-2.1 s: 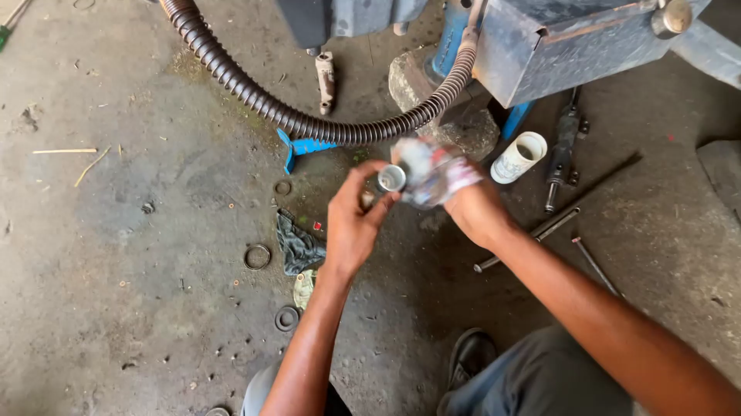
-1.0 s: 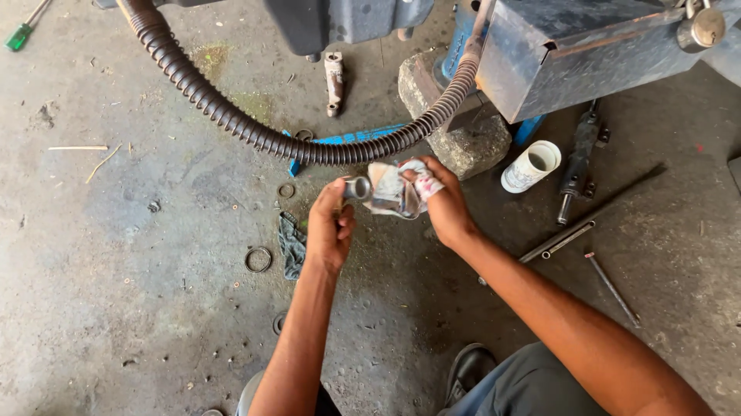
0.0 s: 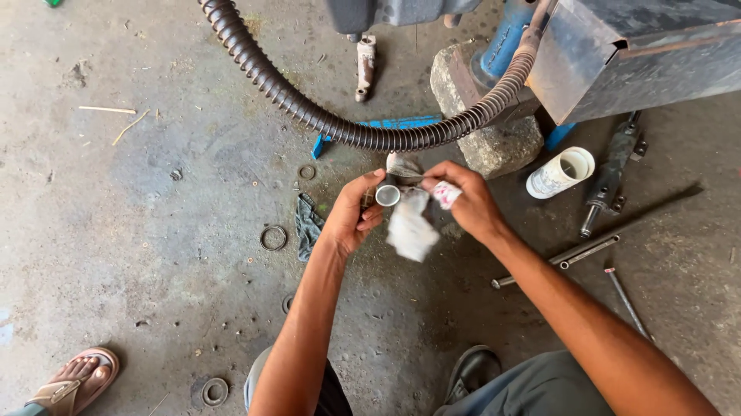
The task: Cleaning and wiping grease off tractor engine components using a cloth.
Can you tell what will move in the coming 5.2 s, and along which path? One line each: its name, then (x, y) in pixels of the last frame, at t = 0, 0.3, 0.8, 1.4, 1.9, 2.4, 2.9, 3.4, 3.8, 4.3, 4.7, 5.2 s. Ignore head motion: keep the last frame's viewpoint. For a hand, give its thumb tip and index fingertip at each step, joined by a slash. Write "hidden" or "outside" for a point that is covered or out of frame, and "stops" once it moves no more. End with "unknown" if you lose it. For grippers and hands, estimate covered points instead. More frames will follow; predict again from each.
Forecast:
grey metal bushing sleeve: (387, 195) (381, 189) (390, 198) (386, 192) (371, 170) (389, 184) (397, 177) (382, 157) (386, 187) (358, 187) (379, 184) (378, 178)
stained white patterned cloth: (410, 217) (430, 184) (413, 188) (366, 176) (418, 187) (392, 193) (402, 215) (415, 181) (422, 198) (399, 194) (387, 235) (401, 233)
small brownish bearing: (368, 200) hidden hidden hidden (356, 193) (358, 186) (371, 194) (362, 201) (356, 206) (336, 200) (331, 198) (324, 196)
left hand: (377, 172)/(378, 188) (374, 170)/(392, 176) (387, 176)/(392, 178) (379, 163)/(387, 177) (348, 159)/(368, 167) (379, 172)/(387, 171) (400, 189)/(399, 160) (364, 153)/(383, 163) (360, 172)/(389, 148) (338, 167)/(362, 185) (365, 175)/(379, 171) (366, 177)/(375, 160)
right hand: (426, 186)/(424, 184) (453, 155)/(446, 159) (414, 177)/(409, 166) (396, 214)/(391, 182) (441, 161)/(435, 157) (394, 207)/(393, 147) (417, 192)/(407, 147) (428, 176)/(423, 131) (441, 178)/(409, 147) (413, 192)/(411, 194) (384, 218)/(384, 204) (397, 197)/(380, 193)

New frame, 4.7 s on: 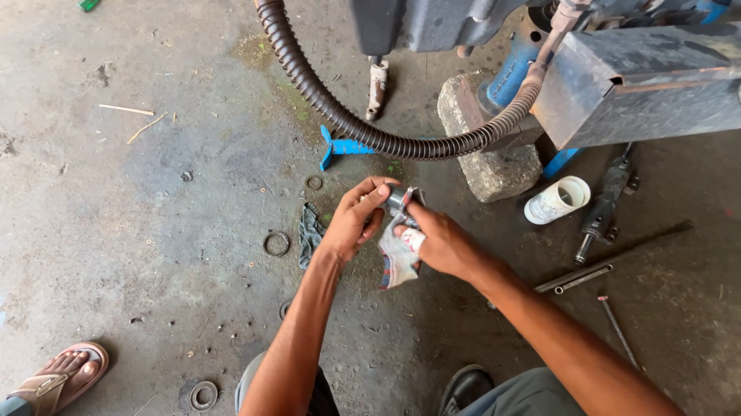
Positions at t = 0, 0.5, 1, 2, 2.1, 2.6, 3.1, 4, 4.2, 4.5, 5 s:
grey metal bushing sleeve: (396, 198) (397, 191) (354, 180) (386, 183) (388, 183) (354, 178) (388, 186) (393, 192) (396, 193) (360, 180) hidden
stained white patterned cloth: (399, 247) (415, 246) (396, 219) (402, 236) (408, 232) (407, 207) (393, 228) (415, 208) (417, 223) (418, 205) (416, 195)
left hand: (385, 187)/(397, 186) (386, 189)/(395, 174) (329, 169)/(359, 166) (372, 182)/(382, 168) (374, 181)/(383, 166) (328, 171)/(356, 166) (375, 183)/(388, 174) (398, 194)/(404, 181) (402, 203)/(402, 178) (362, 186)/(361, 167) (406, 199)/(406, 189)
right hand: (398, 230)/(398, 218) (414, 210)/(396, 206) (399, 210)/(396, 215) (400, 202)/(387, 200) (407, 201)/(393, 201) (416, 189)/(411, 192) (397, 218)/(387, 215) (419, 201)/(408, 201) (435, 198)/(422, 187) (446, 184)/(426, 173) (413, 186)/(415, 176)

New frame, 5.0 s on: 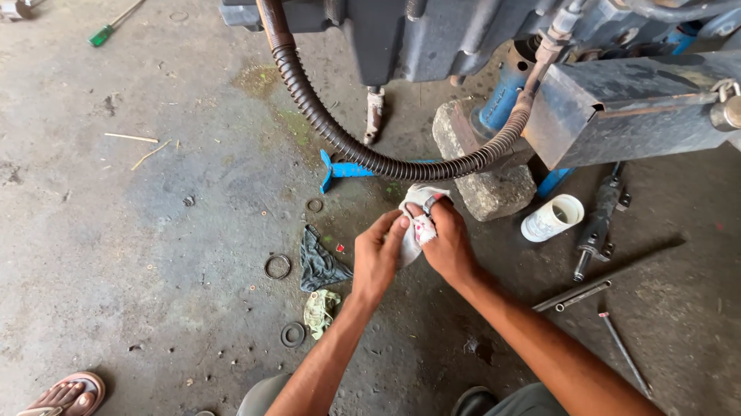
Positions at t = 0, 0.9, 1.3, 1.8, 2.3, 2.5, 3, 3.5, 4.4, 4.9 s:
grey metal bushing sleeve: hidden hidden (382, 201) (395, 201) (412, 229) (396, 223) (400, 211) (392, 208) (378, 203) (398, 209)
stained white patterned cloth: (415, 217) (412, 219) (407, 219) (417, 200) (430, 225) (411, 203) (431, 228) (412, 246) (408, 270) (419, 276)
left hand: (404, 221)/(404, 212) (407, 216)/(395, 196) (368, 196)/(385, 196) (387, 203)/(401, 202) (409, 227)/(409, 236) (394, 219)/(401, 222) (389, 214)/(385, 216) (396, 211)/(405, 216) (357, 195)/(382, 195) (389, 208)/(399, 198)
right hand: (412, 209)/(413, 199) (417, 211)/(408, 203) (423, 204)/(406, 201) (407, 212)/(401, 198) (442, 187)/(434, 192) (411, 222)/(406, 228) (431, 202)/(418, 208) (417, 225)/(410, 212) (413, 232)/(400, 215) (410, 233)/(405, 234)

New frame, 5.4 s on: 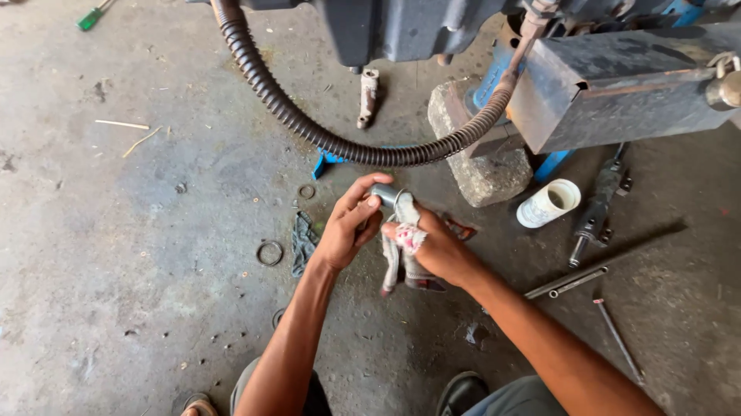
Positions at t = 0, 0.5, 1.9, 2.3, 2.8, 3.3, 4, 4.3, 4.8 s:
stained white patterned cloth: (410, 252) (430, 260) hidden hidden hidden hidden hidden hidden hidden
left hand: (376, 198)/(388, 180) (390, 219)/(392, 190) unknown
right hand: (390, 227)/(381, 218) (422, 198)/(414, 205) unknown

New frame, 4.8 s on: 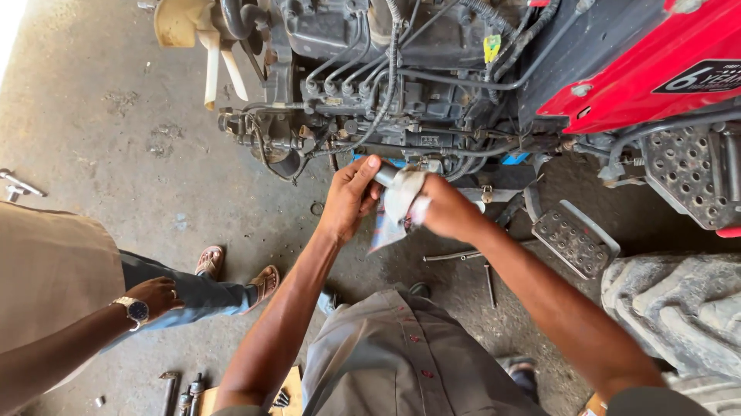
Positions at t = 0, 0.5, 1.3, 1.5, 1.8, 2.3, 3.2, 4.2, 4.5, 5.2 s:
grey metal bushing sleeve: (386, 174) (411, 198) (378, 166) (359, 178) (393, 212) (377, 229) (397, 230) (400, 233) hidden hidden
stained white patterned cloth: (397, 209) (412, 180) (403, 233) (400, 233) (424, 240) (437, 204) (425, 195) (426, 201) (435, 191) (438, 174)
small brownish bearing: hidden hidden (385, 194) (414, 190) (419, 190) (399, 200) hidden hidden hidden (416, 189)
left hand: (373, 159)/(388, 173) (399, 176)/(406, 193) (349, 159)/(391, 158) (339, 162)/(359, 160) (417, 220)/(420, 174) (398, 205)/(414, 183) (399, 180)/(420, 211) (412, 191)/(423, 211) (435, 214)/(429, 177) (430, 213)/(425, 175)
right hand: (404, 209)/(395, 204) (414, 190)/(418, 177) (380, 211)/(381, 201) (411, 206)/(402, 199) (428, 202)/(416, 205) (444, 205)/(435, 185) (418, 200)/(423, 195) (425, 189)/(419, 188) (435, 189)/(438, 184) (436, 180)/(439, 174)

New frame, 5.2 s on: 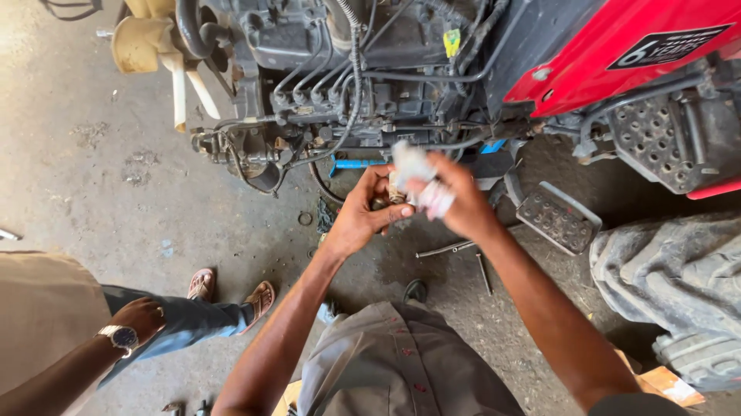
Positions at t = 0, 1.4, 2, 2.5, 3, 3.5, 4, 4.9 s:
stained white patterned cloth: (413, 171) (427, 172) (420, 173) (413, 195) (427, 188) (427, 186) (421, 200) (414, 216)
small brownish bearing: (395, 188) (401, 188) (399, 186) (397, 186) (413, 189) (405, 187) stops
right hand: (412, 177)/(415, 170) (435, 176)/(427, 163) (414, 192)/(413, 176) (437, 172)/(421, 180) (433, 166)/(431, 173) (434, 166)/(429, 172) (432, 174)/(427, 179) (417, 189)/(418, 191)

